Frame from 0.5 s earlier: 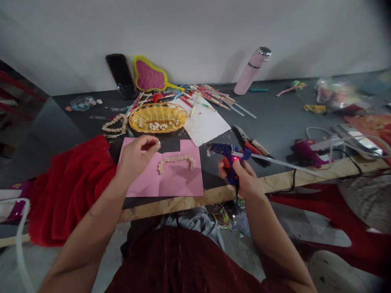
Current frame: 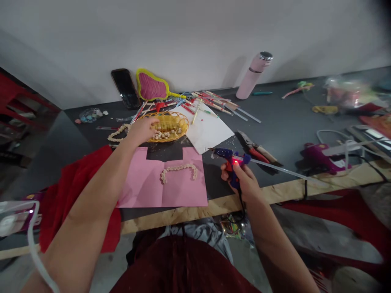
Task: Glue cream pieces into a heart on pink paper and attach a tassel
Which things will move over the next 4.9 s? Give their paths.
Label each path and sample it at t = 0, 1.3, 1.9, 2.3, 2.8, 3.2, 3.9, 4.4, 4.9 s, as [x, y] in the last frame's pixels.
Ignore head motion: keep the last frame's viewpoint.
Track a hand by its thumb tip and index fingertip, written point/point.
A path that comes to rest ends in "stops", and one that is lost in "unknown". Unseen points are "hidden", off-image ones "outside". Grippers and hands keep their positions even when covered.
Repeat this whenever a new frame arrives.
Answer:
blue hot glue gun: [233, 158] [231, 159] [232, 158] [233, 179] [225, 186] stops
small cream piece: hidden [155, 127] [158, 135] [184, 175] [184, 181] stops
left hand: [157, 131]/[160, 125] [155, 129]/[157, 126] [157, 138]/[157, 133] [186, 178]/[184, 175] [186, 184]/[183, 181] [186, 185]/[184, 179] [183, 186]/[184, 182] stops
right hand: [235, 163]/[227, 164] [231, 165]/[223, 166] [231, 165]/[225, 167] [236, 192]/[221, 194] [227, 199]/[210, 191] [224, 199]/[210, 189] [225, 200]/[210, 190] [225, 201]/[210, 186] [224, 201]/[209, 186]

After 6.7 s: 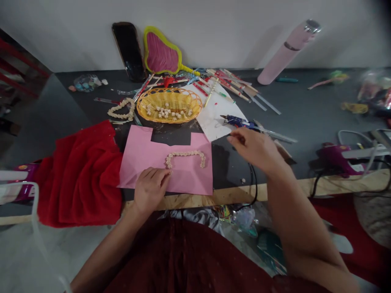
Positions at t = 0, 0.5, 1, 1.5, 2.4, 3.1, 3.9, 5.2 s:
small cream piece: [169, 169] [170, 169] [169, 172] [171, 169] [171, 168] [170, 168] [159, 167] [159, 167]
left hand: [170, 176]/[172, 173] [171, 173]/[170, 173] [166, 174]/[166, 171] [162, 177]/[165, 169] [161, 178]/[165, 169] [161, 179]/[166, 170] [168, 184]/[172, 172] [156, 183]/[146, 157]
right hand: [222, 141]/[225, 142] [201, 155]/[201, 152] [184, 176]/[185, 174] [172, 173]/[175, 171] [174, 173]/[175, 171] [175, 176]/[176, 172] [210, 176]/[204, 166] [198, 182]/[193, 175]

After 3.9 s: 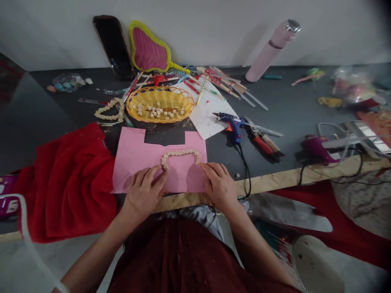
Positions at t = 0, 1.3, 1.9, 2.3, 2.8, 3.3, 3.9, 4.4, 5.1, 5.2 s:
small cream piece: hidden hidden hidden hidden [179, 109] [184, 170] [182, 166] stops
left hand: [164, 185]/[168, 172] [152, 185]/[140, 160] [153, 185]/[145, 160] [144, 180]/[146, 166] [155, 189]/[163, 180] [180, 202]/[184, 193] stops
right hand: [206, 174]/[199, 164] [194, 180]/[189, 174] [199, 167]/[193, 162] [176, 114]/[175, 115] [182, 112]/[181, 112] [186, 172]/[182, 168] [185, 169]/[185, 169] stops

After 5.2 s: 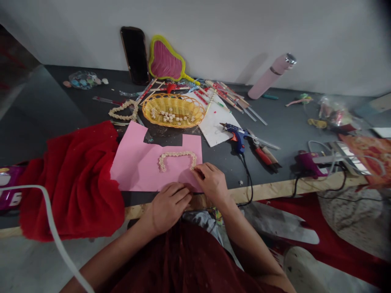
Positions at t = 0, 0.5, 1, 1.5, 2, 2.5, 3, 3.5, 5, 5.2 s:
blue hot glue gun: [237, 133] [237, 133] [237, 133] [242, 133] [257, 147] [230, 181] [227, 181] hidden [240, 129] [238, 134]
small cream piece: [192, 168] [195, 176] [202, 180] [201, 183] [197, 177] [193, 177] stops
left hand: [188, 203]/[193, 196] [188, 190]/[191, 182] [206, 184]/[203, 181] [203, 186]/[200, 182] [197, 178]/[194, 174] [192, 179]/[190, 175] [192, 181]/[193, 178] [195, 180]/[191, 177] [193, 184]/[189, 180] [192, 182]/[188, 179]
right hand: [195, 171]/[194, 172] [198, 177]/[196, 178] [227, 169]/[224, 163] [240, 139]/[244, 145] [254, 160]/[247, 156] [238, 192]/[226, 185] [234, 193]/[224, 184] unknown

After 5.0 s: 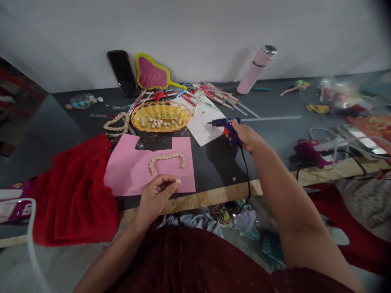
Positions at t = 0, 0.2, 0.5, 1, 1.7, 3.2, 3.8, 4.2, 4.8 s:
small cream piece: [178, 181] [178, 179] [179, 177] [177, 182] [186, 175] [183, 170] stops
left hand: [177, 183]/[175, 181] [176, 182]/[174, 179] [178, 180]/[175, 178] [177, 185]/[174, 182] [177, 200]/[182, 194] [177, 200]/[180, 196] [176, 200]/[180, 196] [174, 200]/[179, 194] [153, 184]/[153, 168]

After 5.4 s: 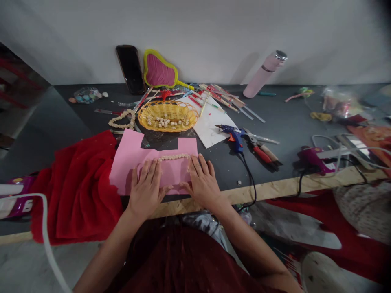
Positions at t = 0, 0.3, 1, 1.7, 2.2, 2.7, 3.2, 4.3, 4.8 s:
left hand: [168, 183]/[163, 162] [168, 182]/[160, 161] [166, 179]/[158, 159] [161, 193]/[150, 170] [166, 192]/[159, 170] [168, 193]/[161, 170] [168, 193]/[162, 169] [184, 197]/[189, 187] [167, 183]/[175, 182]
right hand: [183, 180]/[188, 160] [184, 178]/[189, 158] [187, 175]/[192, 155] [194, 188]/[198, 171] [195, 186]/[192, 170] [194, 185]/[191, 171] [194, 185]/[191, 170] [206, 170]/[201, 163] [184, 119]/[180, 120]

